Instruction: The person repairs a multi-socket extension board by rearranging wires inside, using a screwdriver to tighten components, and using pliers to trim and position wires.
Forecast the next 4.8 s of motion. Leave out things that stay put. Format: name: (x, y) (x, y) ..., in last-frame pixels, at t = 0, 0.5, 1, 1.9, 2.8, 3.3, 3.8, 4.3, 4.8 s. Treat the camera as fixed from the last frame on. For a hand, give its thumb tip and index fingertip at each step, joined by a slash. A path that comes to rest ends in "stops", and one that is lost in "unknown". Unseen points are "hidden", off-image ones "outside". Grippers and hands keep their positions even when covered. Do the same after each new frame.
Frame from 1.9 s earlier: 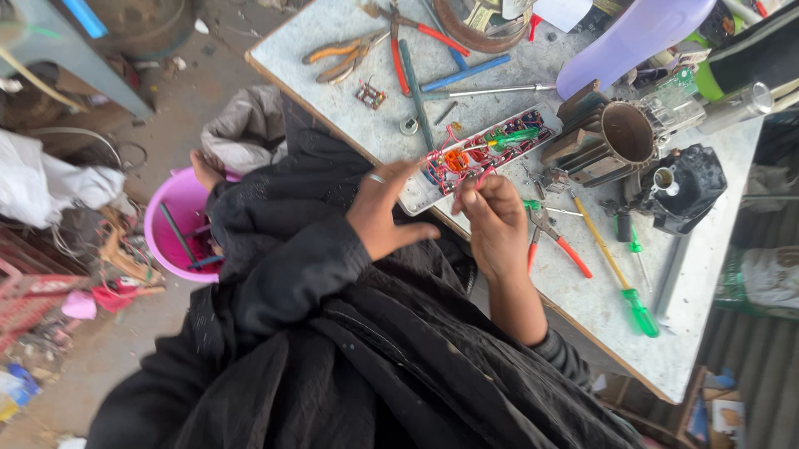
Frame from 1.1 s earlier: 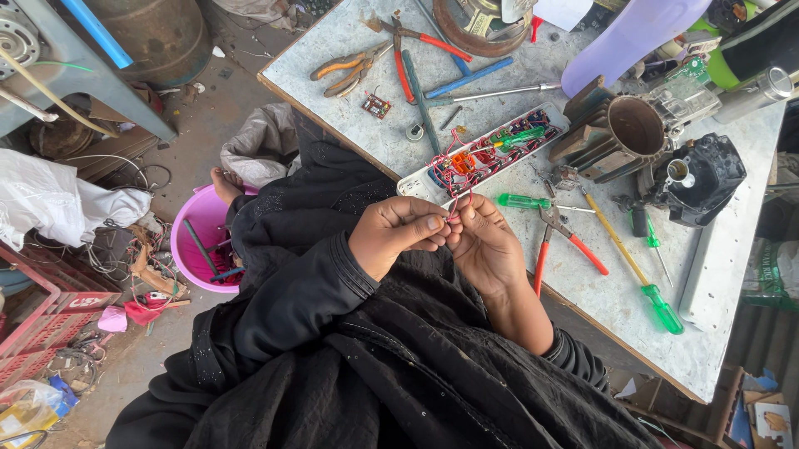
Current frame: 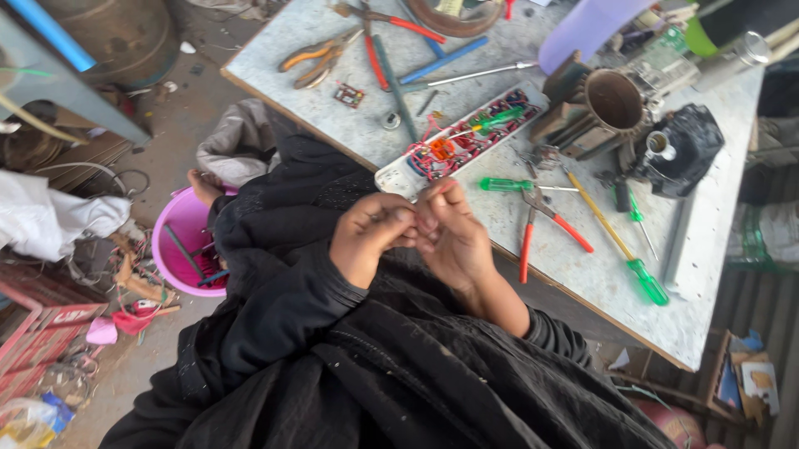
short red wire piece: (421, 200) (402, 214) (400, 206) (440, 132) hidden hidden hidden hidden hidden
left hand: (402, 215)/(409, 210) (389, 207)/(395, 202) (365, 195)/(370, 191) (410, 216)/(391, 176) (409, 215)/(385, 165) (406, 213)/(381, 166) (407, 214)/(382, 166) (406, 217)/(379, 172) (406, 217)/(384, 160)
right hand: (440, 199)/(436, 194) (408, 226)/(406, 220) (427, 213)/(423, 201) (435, 147)/(441, 142) (442, 170)/(443, 164) (425, 178)/(436, 175) (443, 162)/(442, 155) (478, 125)/(476, 128) (484, 172)/(480, 168)

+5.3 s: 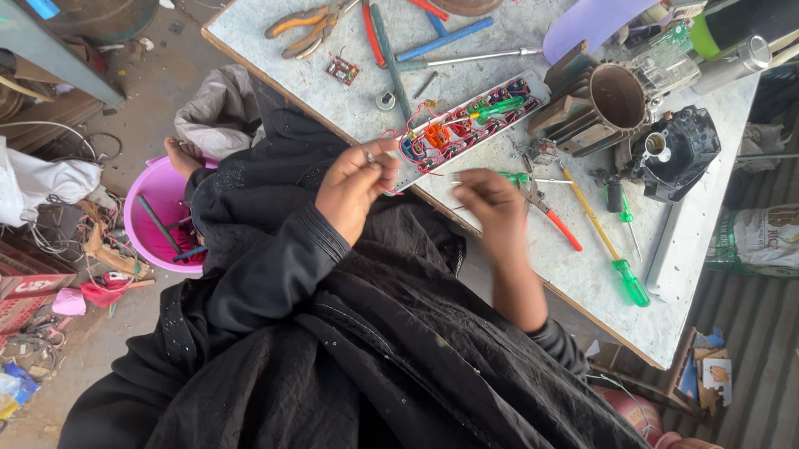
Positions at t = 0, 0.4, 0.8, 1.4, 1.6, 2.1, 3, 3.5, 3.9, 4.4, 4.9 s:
white multi-socket extension board: (464, 130) (464, 130) (464, 130) (451, 132) stops
small metal contact with red wire: (372, 158) (387, 177) (346, 145) hidden hidden hidden hidden hidden hidden hidden hidden
left hand: (378, 165)/(395, 146) (389, 186)/(408, 169) (351, 149)/(366, 151) (399, 193)/(371, 142) stops
right hand: (459, 193)/(460, 180) (400, 192)/(400, 182) (439, 164)/(435, 151) (429, 141)/(436, 131) (443, 148)/(446, 144) (467, 124)/(463, 122) (419, 152)/(428, 148) (429, 143)/(432, 136) (423, 152)/(415, 146) (427, 153)/(416, 143) (423, 147)/(413, 137)

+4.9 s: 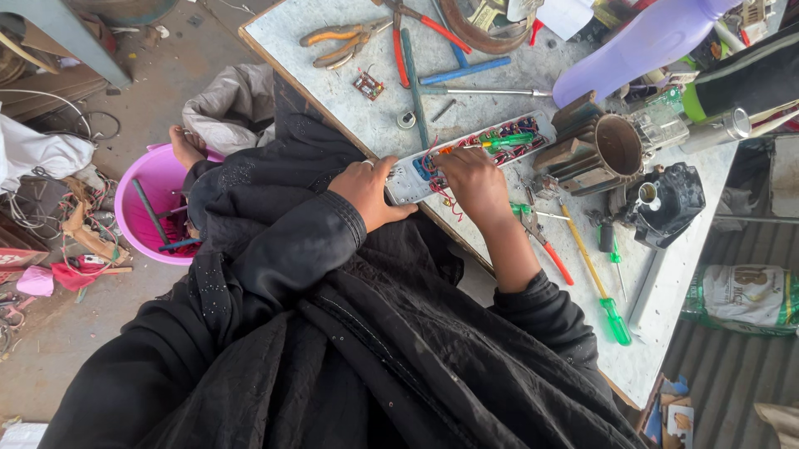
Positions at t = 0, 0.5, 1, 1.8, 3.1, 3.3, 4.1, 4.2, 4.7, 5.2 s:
right hand: (444, 169)/(436, 159) (431, 162)/(434, 159) (446, 159)/(443, 161) (517, 148)/(546, 130) (435, 166)/(437, 165) (458, 155)/(457, 160) (447, 182)/(443, 168) (445, 184)/(441, 171) (431, 204)/(438, 177) (447, 192)/(448, 186)

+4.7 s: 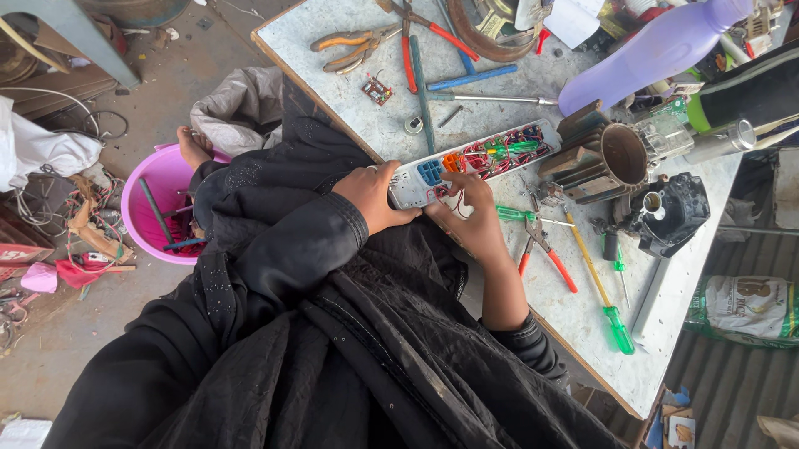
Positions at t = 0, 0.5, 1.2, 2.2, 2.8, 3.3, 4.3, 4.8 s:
small green screwdriver with yellow collar: (506, 148) (506, 148) (506, 141) (504, 155) (507, 153) (495, 165) (505, 150) (473, 137)
left hand: (416, 215)/(394, 164) (418, 216)/(395, 166) (420, 222)/(395, 177) (425, 224)/(397, 185) (420, 224)/(397, 173) (398, 214)/(385, 161) (400, 205)/(376, 161) (400, 203)/(378, 151)
right hand: (436, 206)/(444, 179) (453, 194)/(454, 188) (483, 163)/(482, 156) (494, 154)/(497, 155) (522, 155)/(515, 151) (505, 174)/(490, 154) (492, 140)/(492, 143) (453, 113)/(466, 133)

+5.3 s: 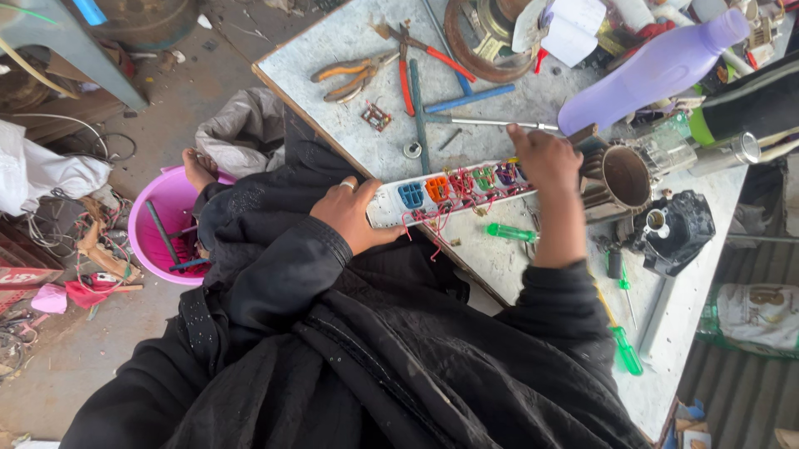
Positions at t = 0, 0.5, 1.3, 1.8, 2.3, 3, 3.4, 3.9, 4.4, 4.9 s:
white multi-socket extension board: (454, 192) (471, 194) (474, 200) (468, 200) (468, 199) (470, 200) (469, 197) (470, 180) (466, 195) (469, 200)
small green screwdriver with yellow collar: (517, 160) (484, 226) (471, 233) (486, 213) (485, 227) (485, 232) (467, 230) (452, 241) (511, 236) (541, 271)
left hand: (400, 232)/(378, 183) (418, 251)/(383, 199) (425, 267)/(391, 223) (427, 274)/(392, 222) (429, 275)/(392, 224) (429, 275)/(393, 224) (429, 272)/(392, 226) (420, 269)/(388, 227) (417, 260)/(382, 221) (409, 253)/(382, 207)
right hand: (515, 130)/(526, 147) (494, 235)/(484, 216) (474, 245)/(468, 226) (489, 219)/(482, 210) (484, 235)/(476, 222) (483, 236)/(476, 222) (475, 238)/(474, 228) (448, 248)/(456, 227) (518, 233)/(519, 216) (534, 279)/(530, 259)

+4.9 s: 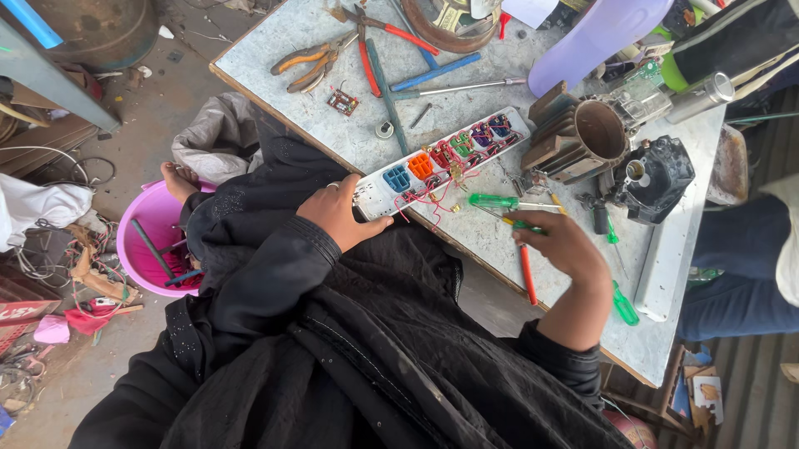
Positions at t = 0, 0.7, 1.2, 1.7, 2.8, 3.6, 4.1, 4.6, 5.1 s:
white multi-socket extension board: (441, 163) (438, 164) (437, 164) (435, 163) (432, 162) (439, 168) (433, 170) (428, 171) (424, 175)
small green screwdriver with yellow collar: (521, 226) (454, 182) (453, 176) (453, 169) hidden (496, 192) (486, 158) (485, 145) (479, 145)
left hand: (388, 224)/(356, 182) (400, 241)/(355, 203) (403, 246)/(356, 207) (404, 244)/(362, 212) (403, 242)/(364, 211) (392, 237)/(354, 206) (376, 228)/(348, 187) (370, 224)/(343, 173) (374, 225)/(347, 188)
right hand: (515, 235)/(509, 216) (453, 190)/(446, 171) (445, 188)/(438, 168) (451, 187)/(450, 162) (447, 202)/(444, 172) (488, 196)/(485, 174) (491, 161)/(484, 151) (488, 152)/(474, 148) (473, 154)/(466, 142)

